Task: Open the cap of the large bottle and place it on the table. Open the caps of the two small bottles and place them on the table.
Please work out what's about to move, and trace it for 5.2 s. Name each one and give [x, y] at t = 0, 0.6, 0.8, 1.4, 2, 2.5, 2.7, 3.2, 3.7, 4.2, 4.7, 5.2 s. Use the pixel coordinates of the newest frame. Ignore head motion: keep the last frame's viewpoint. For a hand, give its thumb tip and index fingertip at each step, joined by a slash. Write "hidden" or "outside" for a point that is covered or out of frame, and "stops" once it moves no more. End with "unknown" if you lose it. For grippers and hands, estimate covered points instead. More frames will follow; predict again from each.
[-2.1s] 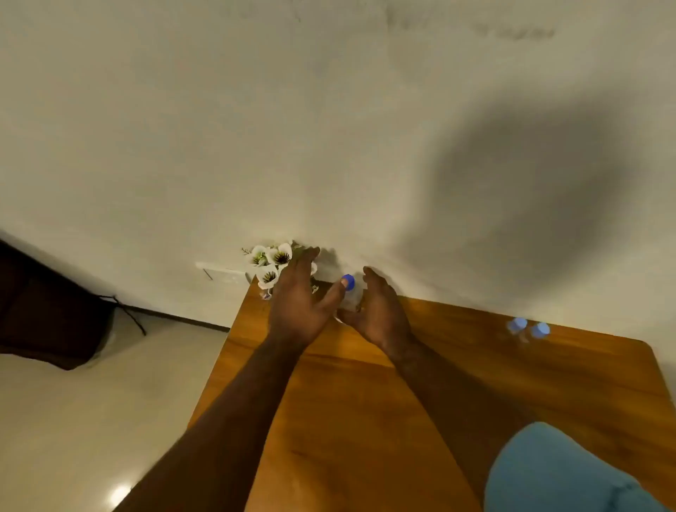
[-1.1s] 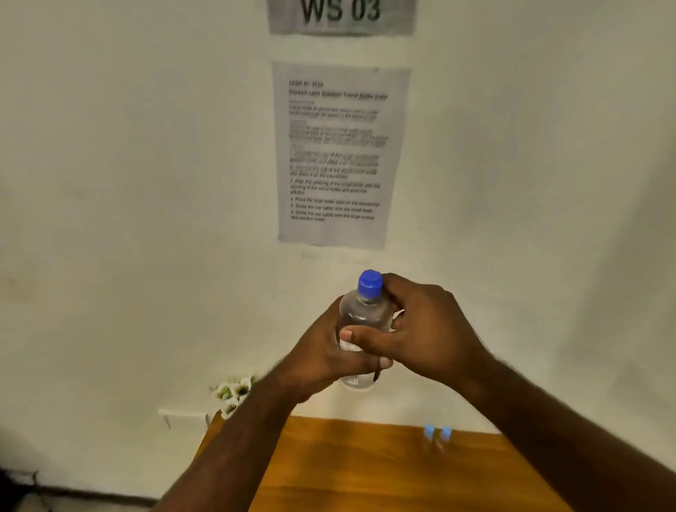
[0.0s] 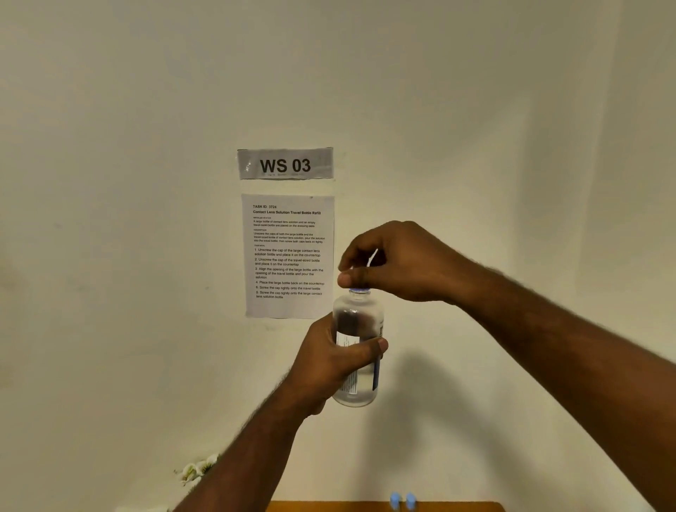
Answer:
large clear plastic bottle: [358, 346] [361, 348] [361, 351] [357, 355] [316, 409] outside outside outside outside stops
dark blue bottle cap: [359, 286] [361, 282] [362, 280] [359, 279] [361, 359] outside outside outside stops
left hand: [386, 342]/[372, 322] [389, 343]/[378, 322] [390, 347]/[376, 325] [389, 349]/[370, 323] [343, 414]/[328, 381] outside outside outside outside outside outside outside/[396, 500]
right hand: [338, 277]/[337, 266] [336, 277]/[352, 270] [357, 287]/[341, 274] [341, 289]/[341, 282] [360, 368]/[364, 350] outside/[323, 511] outside outside outside outside/[396, 511] [403, 508]/[412, 490] [411, 504]/[411, 493]

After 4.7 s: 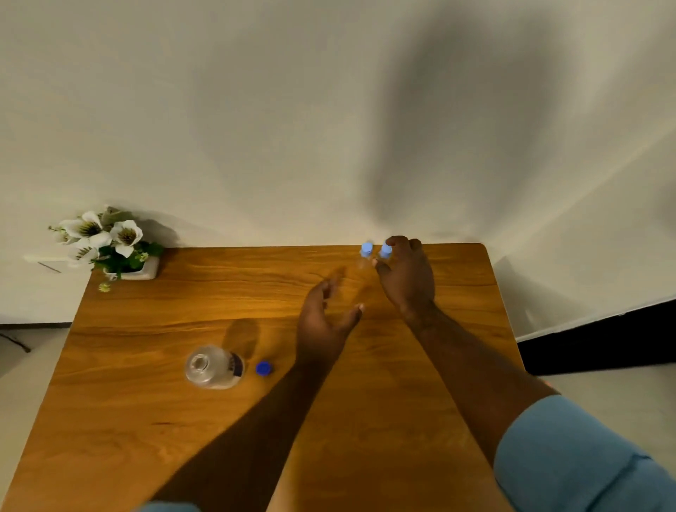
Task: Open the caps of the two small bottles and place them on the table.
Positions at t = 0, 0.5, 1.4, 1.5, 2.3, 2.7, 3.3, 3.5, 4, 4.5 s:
small clear travel bottle: [363, 260] [364, 259] [337, 391] [338, 396] [332, 404] [336, 405] [369, 191] hidden hidden hidden
small light blue cap: [367, 248] [365, 247] [338, 381] [338, 386] [332, 396] [336, 396] hidden hidden hidden hidden
small clear travel bottle: [381, 261] [381, 261] [372, 384] [372, 391] [375, 395] [373, 397] hidden hidden hidden hidden
small light blue cap: [386, 250] [384, 249] [376, 379] [375, 387] [379, 393] [379, 397] [376, 409] stops
left hand: [362, 305]/[335, 281] [377, 266]/[367, 247] [344, 402]/[339, 384] [344, 406]/[338, 385] [339, 415]/[327, 387] [344, 419]/[332, 390] unknown
right hand: [375, 261]/[389, 242] [385, 253]/[386, 242] [373, 389]/[375, 368] [371, 396]/[374, 373] [376, 406]/[380, 381] [370, 414]/[385, 371] unknown

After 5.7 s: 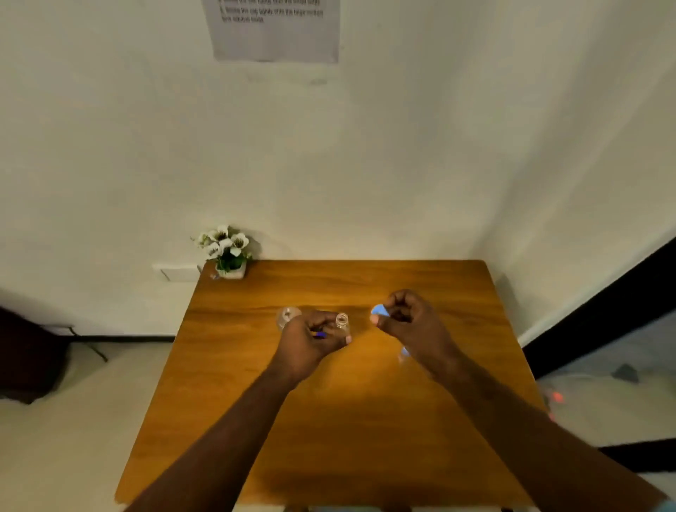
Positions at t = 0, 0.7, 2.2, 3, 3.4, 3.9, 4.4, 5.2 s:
small clear travel bottle: [342, 325] [336, 365] hidden hidden hidden hidden hidden hidden
small light blue cap: [379, 311] [353, 367] hidden hidden hidden hidden hidden hidden
small clear travel bottle: [404, 358] [404, 358] [407, 300] outside outside outside outside [422, 314]
small light blue cap: [406, 350] [406, 350] [425, 281] [442, 85] outside outside outside [467, 298]
left hand: [348, 341]/[343, 322] [338, 369]/[335, 356] [422, 320]/[417, 302] outside outside outside outside [438, 332]/[423, 322]
right hand: [374, 320]/[386, 310] [354, 368]/[353, 357] [420, 279]/[421, 273] outside outside outside outside [459, 307]/[458, 289]

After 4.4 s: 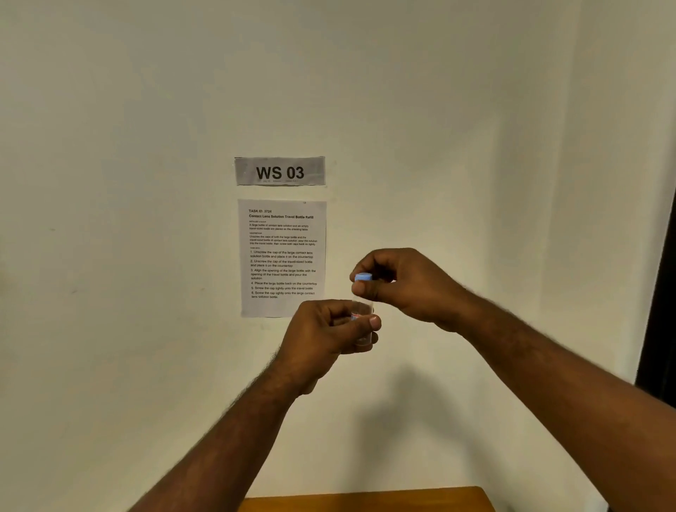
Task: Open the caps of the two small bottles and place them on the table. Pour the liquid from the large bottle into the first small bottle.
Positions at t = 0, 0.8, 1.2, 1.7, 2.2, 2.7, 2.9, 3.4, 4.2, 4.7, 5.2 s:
large clear plastic bottle: outside outside outside outside outside outside outside outside outside [377, 404] [373, 296]
small clear travel bottle: hidden hidden outside outside outside outside outside outside outside [325, 418] [339, 316]
small clear travel bottle: [362, 323] outside outside outside outside outside outside outside outside hidden hidden
small light blue cap: [363, 279] outside outside outside outside outside outside outside hidden hidden hidden
left hand: [373, 321]/[371, 315] outside outside outside outside outside outside outside outside [336, 431]/[328, 417] [346, 322]/[345, 312]
right hand: [354, 283]/[354, 273] outside outside outside outside outside outside outside outside [354, 418]/[372, 373] [356, 325]/[362, 269]

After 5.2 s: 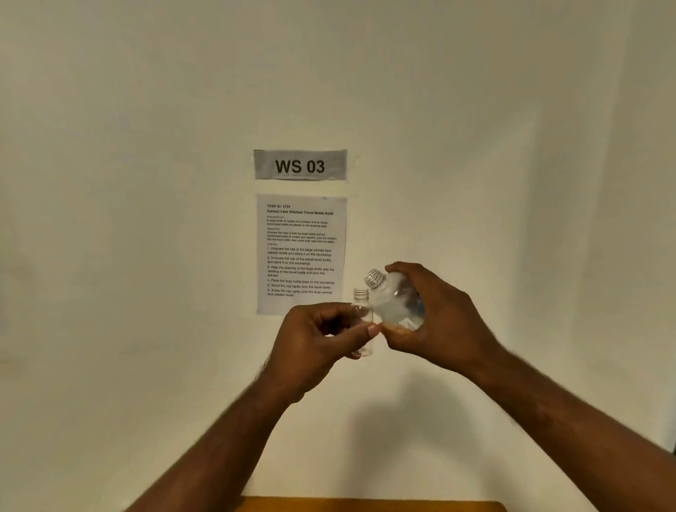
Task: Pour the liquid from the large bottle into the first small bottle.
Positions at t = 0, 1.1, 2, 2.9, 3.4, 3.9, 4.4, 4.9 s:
large clear plastic bottle: [398, 301] [432, 301] [430, 295] [432, 288] [432, 285] stops
small clear travel bottle: [362, 323] [387, 344] [382, 343] [386, 335] [386, 332] stops
left hand: [370, 329]/[369, 318] [398, 349]/[391, 335] [392, 346]/[387, 331] [394, 338]/[388, 325] [393, 335]/[388, 323] stops
right hand: [380, 333]/[388, 271] [434, 334]/[409, 269] [434, 322]/[402, 264] [435, 312]/[404, 258] [437, 309]/[404, 257] [434, 305]/[401, 256] stops

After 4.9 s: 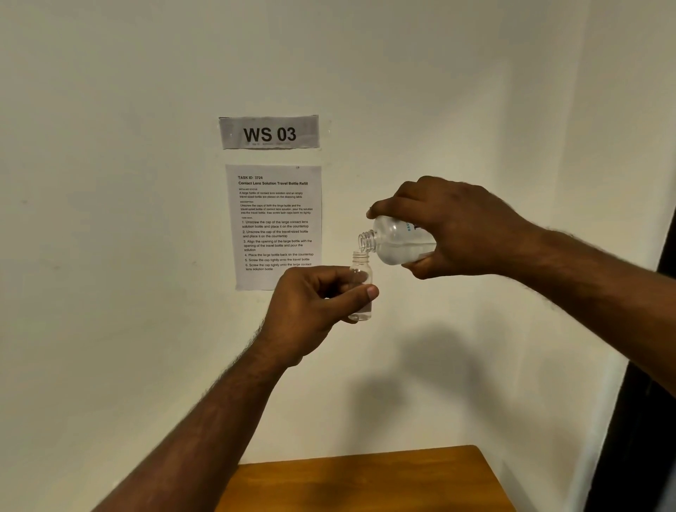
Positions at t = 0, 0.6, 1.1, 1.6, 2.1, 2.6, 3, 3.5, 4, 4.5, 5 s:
large clear plastic bottle: [405, 240] [400, 240] [399, 241] [400, 241] [399, 242] [399, 244] [398, 248] [394, 293] [380, 433] outside outside
small clear travel bottle: [361, 287] [357, 288] [356, 288] [356, 290] [355, 291] [354, 293] [354, 297] [352, 325] [320, 483] outside outside
left hand: [367, 290]/[362, 280] [363, 292]/[358, 279] [362, 291]/[357, 280] [363, 293]/[359, 281] [362, 293]/[361, 284] [364, 296]/[360, 290] [363, 299]/[362, 288] [360, 330]/[359, 318] [328, 493]/[325, 468] outside outside
right hand: [409, 259]/[375, 211] [407, 259]/[370, 211] [405, 260]/[370, 212] [407, 259]/[371, 212] [407, 261]/[370, 212] [406, 262]/[370, 214] [405, 268]/[370, 218] [388, 325]/[373, 262] [359, 441]/[369, 385] outside/[377, 495] outside/[382, 500]

